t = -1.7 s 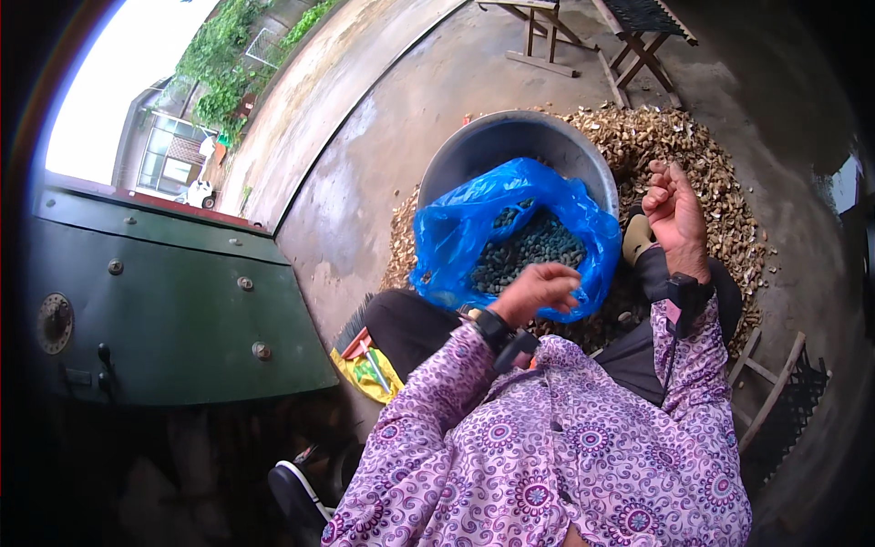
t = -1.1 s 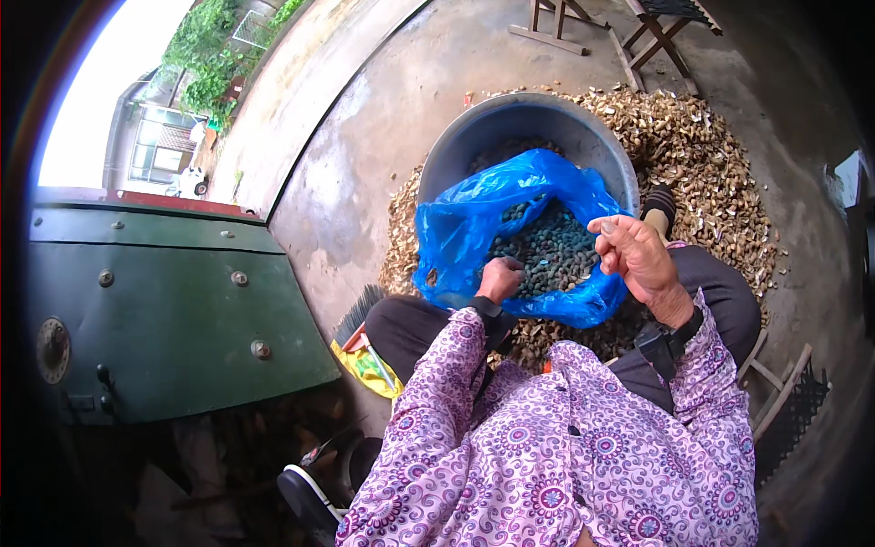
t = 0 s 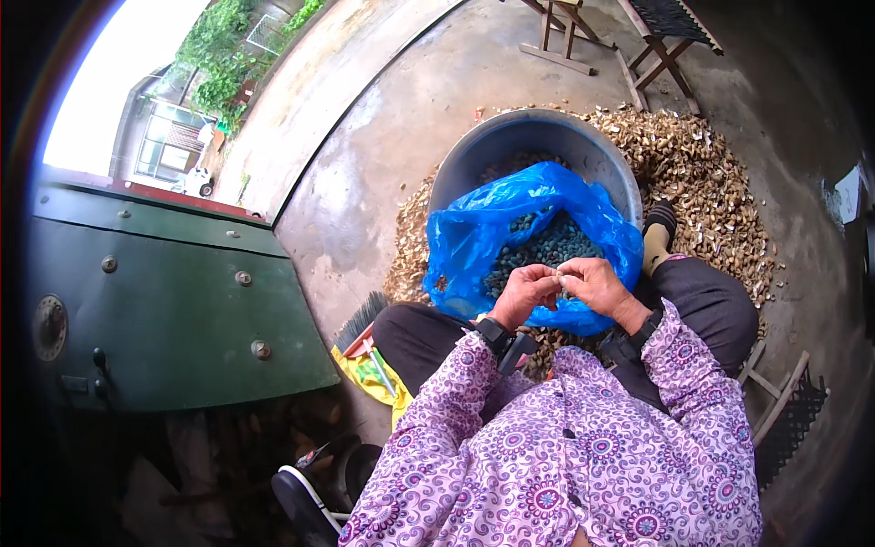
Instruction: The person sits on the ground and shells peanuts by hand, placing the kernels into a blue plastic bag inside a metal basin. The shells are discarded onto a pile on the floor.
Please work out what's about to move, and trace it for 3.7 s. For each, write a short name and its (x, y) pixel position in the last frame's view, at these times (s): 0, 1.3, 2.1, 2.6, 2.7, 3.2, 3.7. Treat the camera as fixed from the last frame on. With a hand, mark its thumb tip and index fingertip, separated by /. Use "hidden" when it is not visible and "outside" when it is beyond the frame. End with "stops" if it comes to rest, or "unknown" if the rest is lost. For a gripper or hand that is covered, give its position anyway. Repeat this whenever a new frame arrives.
peanut pod: hidden hidden hidden hidden hidden (519, 281) (547, 272)
left hand: (560, 279)/(563, 280) (550, 273)/(548, 271) (538, 262)/(537, 257) (519, 290)/(520, 287) (517, 294)/(517, 291) (529, 279)/(528, 276) (545, 272)/(546, 268)
right hand: (565, 278)/(562, 273) (560, 269)/(557, 273) (577, 236)/(572, 241) (630, 202)/(602, 218) (631, 201)/(604, 215) (580, 243)/(575, 253) (555, 280)/(547, 277)

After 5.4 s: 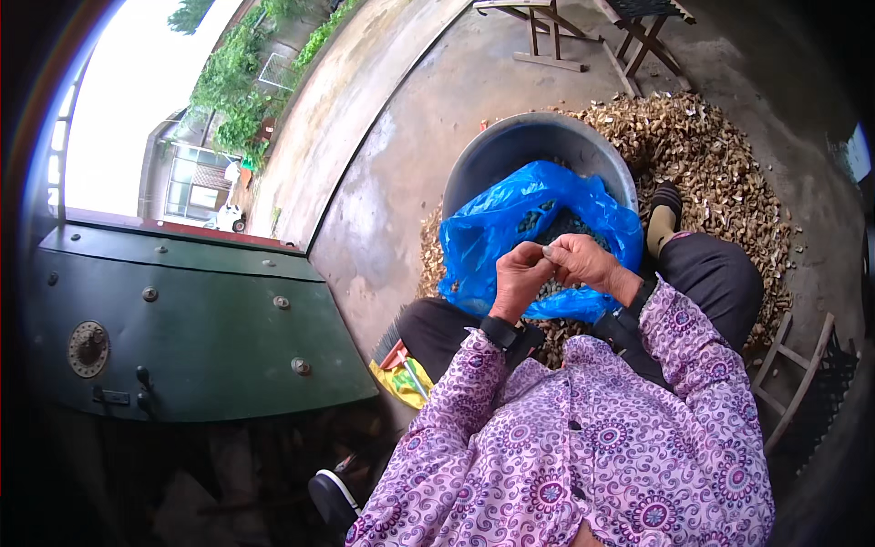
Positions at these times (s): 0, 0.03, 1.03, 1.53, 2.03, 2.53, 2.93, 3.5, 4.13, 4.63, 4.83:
left hand: (548, 257)/(547, 252) (553, 259)/(551, 252) (534, 274)/(524, 261) (561, 271)/(552, 263) (558, 286)/(551, 273) (569, 259)/(566, 253) (574, 265)/(571, 260) (561, 271)/(559, 265) (556, 273)/(556, 273) (553, 265)/(554, 264) (544, 258)/(544, 256)
right hand: (553, 249)/(553, 256) (550, 252)/(551, 258) (613, 199)/(592, 213) (628, 202)/(607, 217) (615, 203)/(596, 220) (618, 212)/(597, 226) (608, 217)/(596, 230) (563, 268)/(562, 267) (562, 273)/(559, 274) (561, 263)/(561, 263) (568, 251)/(567, 258)

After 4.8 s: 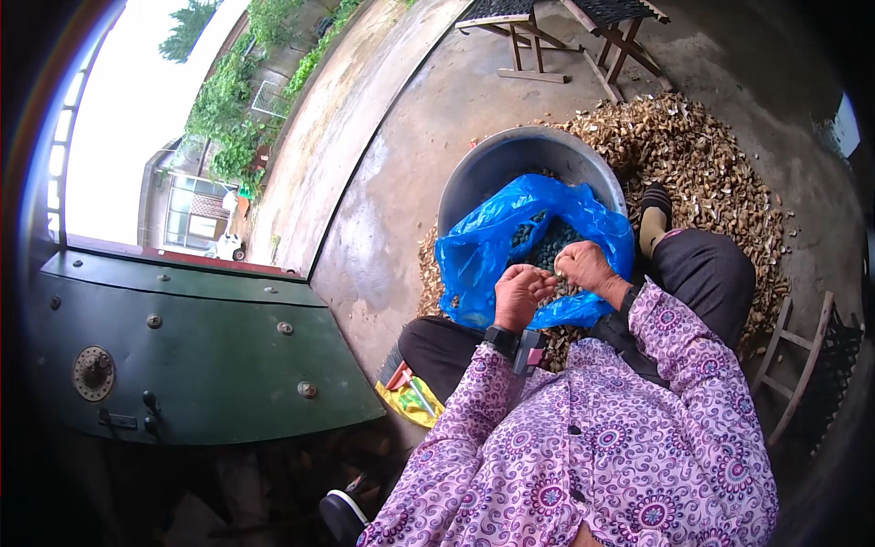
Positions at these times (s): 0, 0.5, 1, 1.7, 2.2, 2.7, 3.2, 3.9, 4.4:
left hand: (536, 269)/(536, 267) (531, 266)/(532, 265) (517, 276)/(518, 275) (534, 277)/(530, 277) (547, 280)/(548, 281) (559, 284)/(559, 279) (537, 269)/(539, 263) (538, 266)/(541, 265) (543, 265)/(546, 269)
right hand: (560, 261)/(560, 267) (555, 258)/(550, 266) (630, 173)/(612, 185) (589, 219)/(577, 234) (588, 229)/(579, 241) (587, 225)/(578, 237) (563, 251)/(567, 255) (551, 272)/(549, 262) (555, 266)/(552, 266)

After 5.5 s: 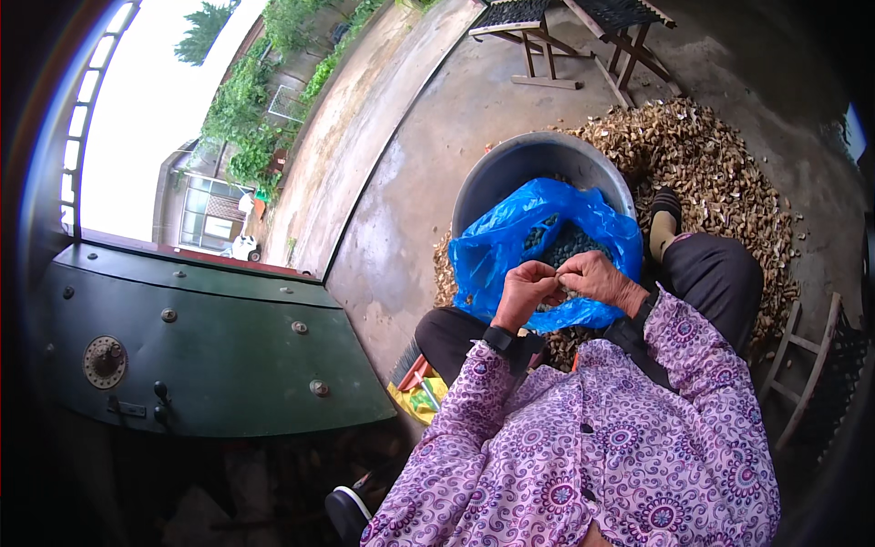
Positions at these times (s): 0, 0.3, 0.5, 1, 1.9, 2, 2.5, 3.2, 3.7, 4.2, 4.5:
peanut pod: (558, 278) (560, 276) (558, 274) (552, 286) (552, 281) (555, 266) (549, 260) hidden hidden hidden hidden
left hand: (557, 279)/(558, 275) (559, 279)/(561, 276) (558, 278)/(559, 275) (551, 289)/(550, 288) (546, 281)/(543, 283) (538, 280)/(537, 282) (546, 268)/(544, 261) (538, 291)/(540, 291) (543, 281)/(543, 279) (542, 282)/(542, 275) (533, 283)/(532, 280)
right hand: (564, 279)/(561, 278) (565, 277)/(564, 278) (564, 277)/(563, 278) (560, 287)/(560, 289) (556, 271)/(554, 276) (558, 265)/(557, 271) (552, 254)/(554, 265) (612, 210)/(593, 225) (578, 240)/(574, 250) (545, 274)/(545, 279) (541, 282)/(537, 284)

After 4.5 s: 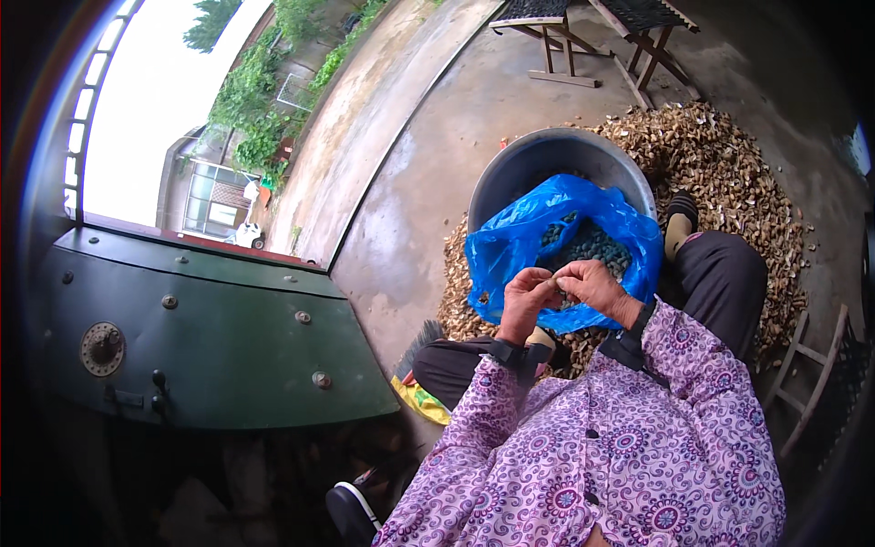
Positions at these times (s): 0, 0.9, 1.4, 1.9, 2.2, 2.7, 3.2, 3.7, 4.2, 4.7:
peanut pod: (554, 279) (559, 281) (565, 276) (576, 257) (571, 265) (560, 268) (564, 271) hidden hidden hidden
left hand: (553, 280)/(552, 277) (558, 285)/(559, 282) (557, 271)/(558, 269) (530, 266)/(532, 267) (533, 270)/(535, 271) (559, 276)/(557, 278) (569, 277)/(563, 276) (553, 280)/(552, 278) (390, 337)/(393, 335) (460, 425)/(473, 423)
right hand: (561, 280)/(556, 282) (565, 286)/(563, 285) (572, 269)/(569, 272) (578, 255)/(582, 256) (572, 263)/(576, 266) (560, 268)/(562, 280) (565, 268)/(566, 282) (682, 167)/(646, 175) (689, 170)/(653, 174) (714, 164)/(672, 164)

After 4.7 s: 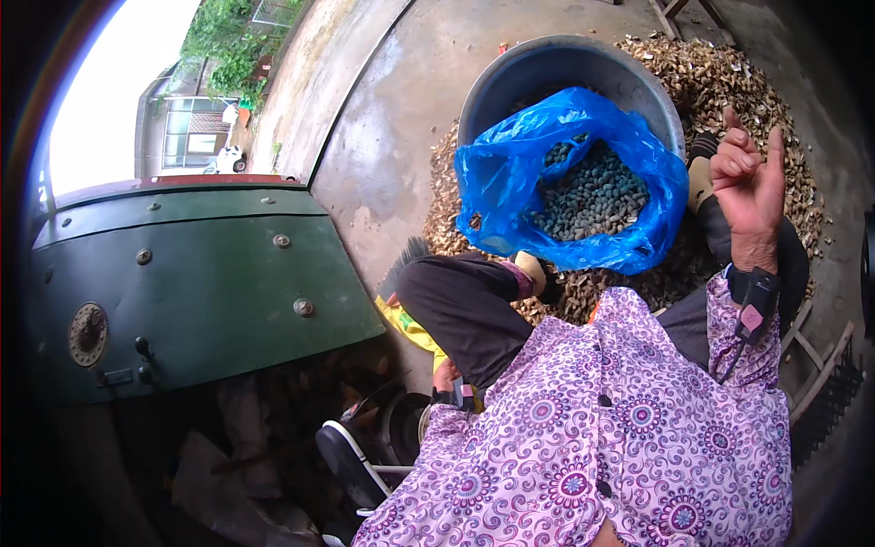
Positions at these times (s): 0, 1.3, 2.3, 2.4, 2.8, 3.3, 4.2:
left hand: (447, 351)/(460, 349) (480, 366)/(495, 367) (455, 347)/(472, 345) (452, 349)/(470, 346) (439, 352)/(459, 349) (433, 324)/(454, 317) (447, 324)/(466, 314)
right hand: (769, 127)/(722, 110) (724, 123)/(676, 121) (746, 129)/(695, 118) (745, 128)/(694, 118) (754, 125)/(705, 113) (749, 136)/(714, 134) (738, 107)/(706, 121)

